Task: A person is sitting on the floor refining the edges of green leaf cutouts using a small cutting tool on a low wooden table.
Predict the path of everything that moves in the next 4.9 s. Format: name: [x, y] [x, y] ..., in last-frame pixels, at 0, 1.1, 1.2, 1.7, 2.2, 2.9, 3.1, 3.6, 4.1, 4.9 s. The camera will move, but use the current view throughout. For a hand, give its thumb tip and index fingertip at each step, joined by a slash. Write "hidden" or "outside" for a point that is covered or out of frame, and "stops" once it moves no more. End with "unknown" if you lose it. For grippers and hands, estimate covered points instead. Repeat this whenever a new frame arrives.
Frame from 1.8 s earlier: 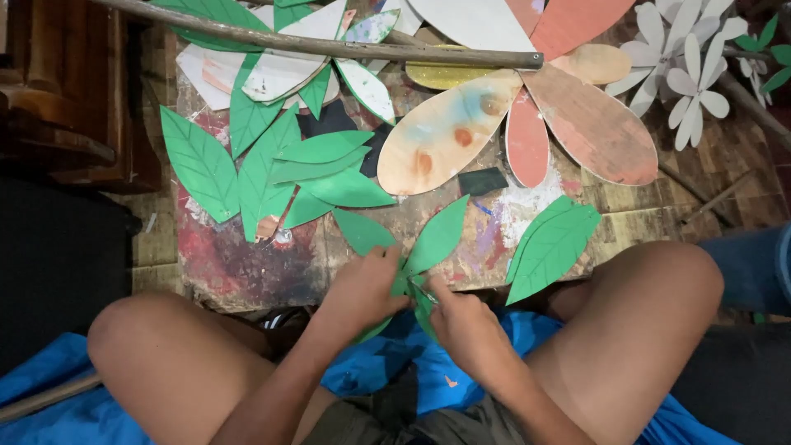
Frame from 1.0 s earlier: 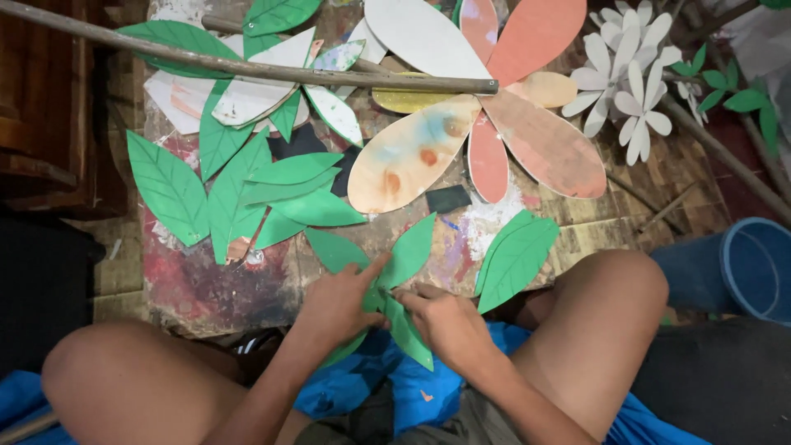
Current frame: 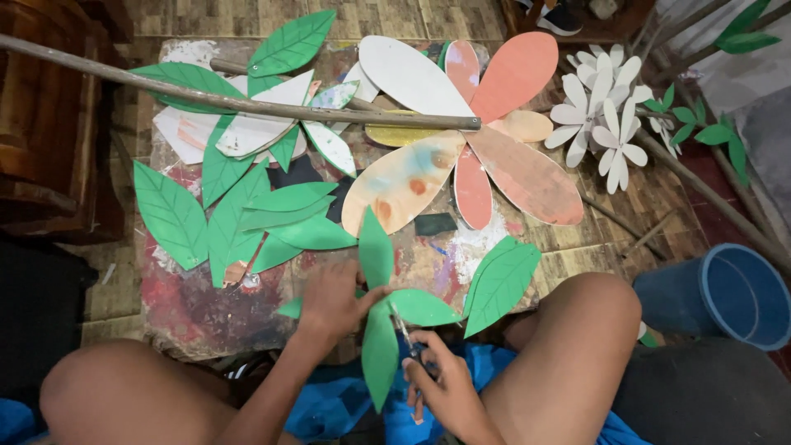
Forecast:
small black-handled tool: [412, 346] [411, 346] [408, 346] [407, 326] [416, 323] [420, 314] [420, 313] [427, 318] [443, 308] [430, 308]
green leaf cutout: [374, 248] [368, 251] [369, 251] [374, 251] [375, 258] [372, 243] [358, 230] [361, 220] [361, 238] [372, 279]
green leaf cutout: [379, 356] [396, 339] [395, 344] [399, 350] [407, 349] [401, 345] [380, 335] [387, 315] [415, 338] [401, 338]
joined pair of green leaves: [414, 308] [416, 283] [416, 288] [419, 293] [422, 293] [422, 284] stops
left hand: [385, 289]/[357, 286] [368, 271]/[364, 290] [368, 273]/[358, 295] [381, 280]/[376, 274] [376, 277]/[363, 295] [366, 267]/[364, 272] [359, 252]/[354, 257] [375, 259]/[366, 244] [383, 275]/[374, 246] [383, 280]/[386, 263]
right hand: [407, 367]/[405, 340] [410, 363]/[403, 329] [409, 364]/[403, 330] [422, 357]/[409, 321] [431, 342]/[414, 316] [433, 336]/[416, 307] [432, 337]/[416, 307] [432, 333]/[419, 304] [423, 318]/[431, 337] [408, 317]/[426, 337]

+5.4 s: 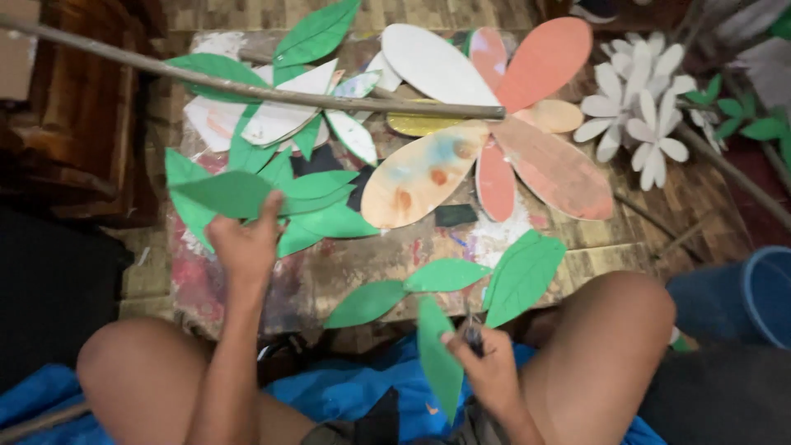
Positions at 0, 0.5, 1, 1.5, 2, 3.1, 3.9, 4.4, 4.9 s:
small black-handled tool: [472, 336] [458, 321] [458, 331] [467, 324] [457, 329] [449, 324] [473, 301] [450, 318] [442, 315]
green leaf cutout: [226, 194] [377, 252] stops
green leaf cutout: [439, 358] [432, 338] [434, 343] [446, 348] [446, 336] [438, 308] [468, 340] [445, 340] [435, 350]
left hand: [276, 198]/[270, 206] [355, 251]/[329, 214] [407, 296]/[410, 292] [430, 298]/[428, 294] [429, 292]/[427, 281] [423, 289]/[418, 283] [443, 300]/[437, 310] [424, 290]/[431, 292] [426, 298]/[418, 294]
right hand: [450, 342]/[460, 360] [440, 328]/[452, 346] [439, 333]/[449, 345] [450, 322]/[461, 345] [444, 330]/[451, 333] [444, 332]/[451, 307] [467, 314]/[476, 294] [443, 327]/[445, 311] [438, 331]/[438, 312]

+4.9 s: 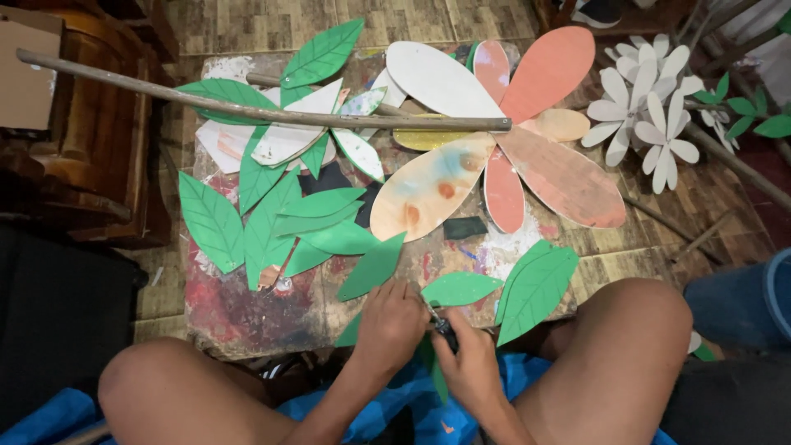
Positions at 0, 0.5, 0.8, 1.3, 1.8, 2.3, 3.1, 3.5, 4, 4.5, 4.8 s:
small black-handled tool: [441, 325] [441, 323] [450, 323] [441, 327] [442, 327] [450, 317] [448, 320] [435, 322] [415, 355] [450, 325] [445, 335]
green leaf cutout: [435, 361] [438, 375] [439, 363] [440, 370] [438, 370] [443, 362] [431, 363] [420, 366] [414, 381] [429, 372] [425, 367]
left hand: [424, 307]/[416, 304] [424, 317]/[421, 303] [422, 312]/[419, 289] [425, 317]/[428, 297] [428, 314]/[427, 303] [426, 307]/[418, 301] [421, 298]/[415, 284] [416, 311]/[418, 283] [404, 322]/[396, 292] [425, 320]/[421, 303] [423, 304]/[424, 295]
right hand: [437, 341]/[437, 322] [439, 338]/[439, 318] [439, 332]/[440, 324] [436, 341]/[440, 333] [434, 338]/[440, 333] [440, 328]/[446, 322] [433, 327]/[436, 330] [426, 332]/[424, 322] [417, 373]/[411, 348] [437, 338]/[434, 356] [430, 338]/[429, 321]

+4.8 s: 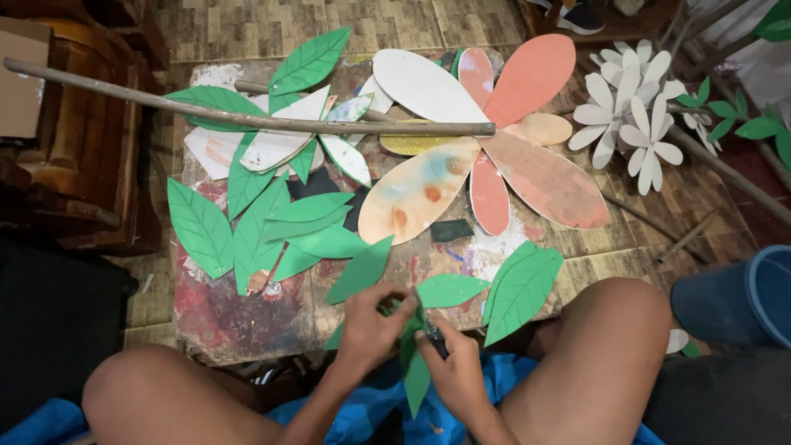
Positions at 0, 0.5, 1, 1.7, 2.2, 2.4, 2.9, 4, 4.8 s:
small black-handled tool: [434, 336] [413, 344] [435, 338] [458, 316] [461, 307] [461, 305] [451, 315] [442, 314] [479, 296]
green leaf cutout: [414, 368] [417, 330] [417, 353] [434, 340] [433, 336] [433, 336] [432, 339] [432, 346] [414, 292]
left hand: [412, 305]/[413, 297] [403, 302]/[409, 309] [409, 310]/[412, 319] [428, 324]/[427, 324] [433, 318]/[434, 315] [432, 317]/[433, 314] [416, 304]/[426, 309] [416, 305]/[416, 318] [399, 317]/[388, 276]
right hand: [419, 340]/[418, 322] [421, 361]/[418, 321] [420, 342]/[421, 321] [443, 324]/[435, 316] [447, 313]/[439, 318] [447, 311]/[439, 316] [431, 325]/[432, 309] [425, 329]/[432, 303] [468, 311]/[470, 293]

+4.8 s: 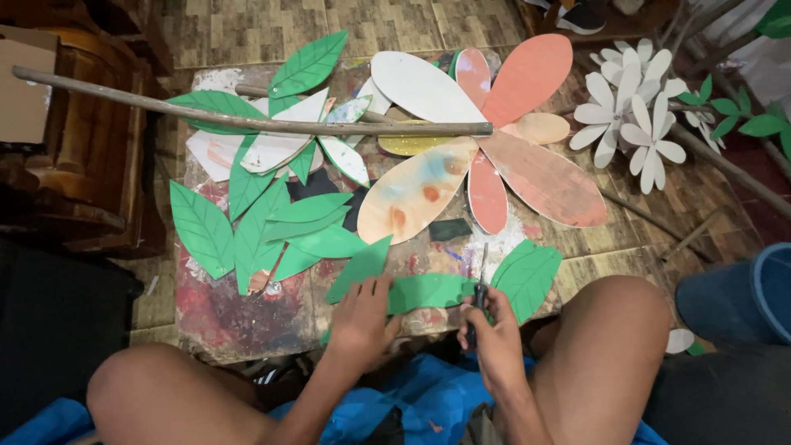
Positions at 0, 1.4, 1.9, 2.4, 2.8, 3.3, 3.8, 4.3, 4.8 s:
small black-handled tool: [478, 297] [434, 328] [425, 323] [416, 319] [404, 311] [410, 322] [420, 351] [424, 331] [418, 335]
green leaf cutout: [414, 293] [347, 251] stops
joined pair of green leaves: [455, 289] [407, 265] [409, 264] [409, 261] [406, 257] [410, 257] [419, 261] stops
left hand: [399, 317]/[388, 277] [392, 295]/[397, 270] [386, 293]/[398, 296] [389, 301]/[389, 299] [384, 297]/[395, 297] [384, 294]/[396, 300] [403, 293]/[404, 289] [411, 295]/[411, 289] [399, 302]/[404, 285]
right hand: [468, 312]/[469, 293] [428, 339]/[423, 305] [425, 335]/[419, 307] [420, 333]/[408, 310] [411, 342]/[408, 304] [408, 334]/[406, 308] [422, 325]/[406, 330] [415, 330]/[418, 319] [421, 321]/[413, 329]

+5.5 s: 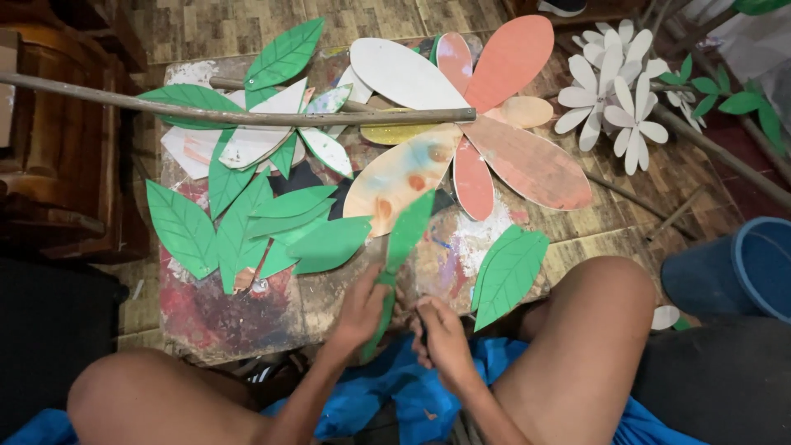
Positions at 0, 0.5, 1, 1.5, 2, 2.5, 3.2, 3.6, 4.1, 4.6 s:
small black-handled tool: [418, 324] [406, 307] [405, 296] [410, 304] [410, 300] [409, 309] [417, 305] [410, 296] [398, 312] [406, 316]
joined pair of green leaves: [399, 247] [402, 245] [402, 243] [403, 241] [402, 245] [400, 243] [400, 240] [403, 247] [374, 257] [367, 256]
left hand: [383, 290]/[392, 267] [383, 291]/[393, 260] [382, 288]/[392, 257] [382, 285]/[389, 255] [383, 278]/[393, 257] [383, 277]/[386, 257] [384, 274]/[396, 254] [380, 265]/[387, 257] [368, 264]/[367, 284] [365, 262]/[360, 289]
right hand: [422, 305]/[412, 311] [410, 310]/[400, 322] [414, 309]/[404, 313] [406, 311]/[409, 302] [412, 310]/[403, 308] [413, 307]/[398, 313] [406, 310]/[409, 299] [414, 309]/[409, 313] [400, 319]/[402, 342] [396, 323]/[404, 319]

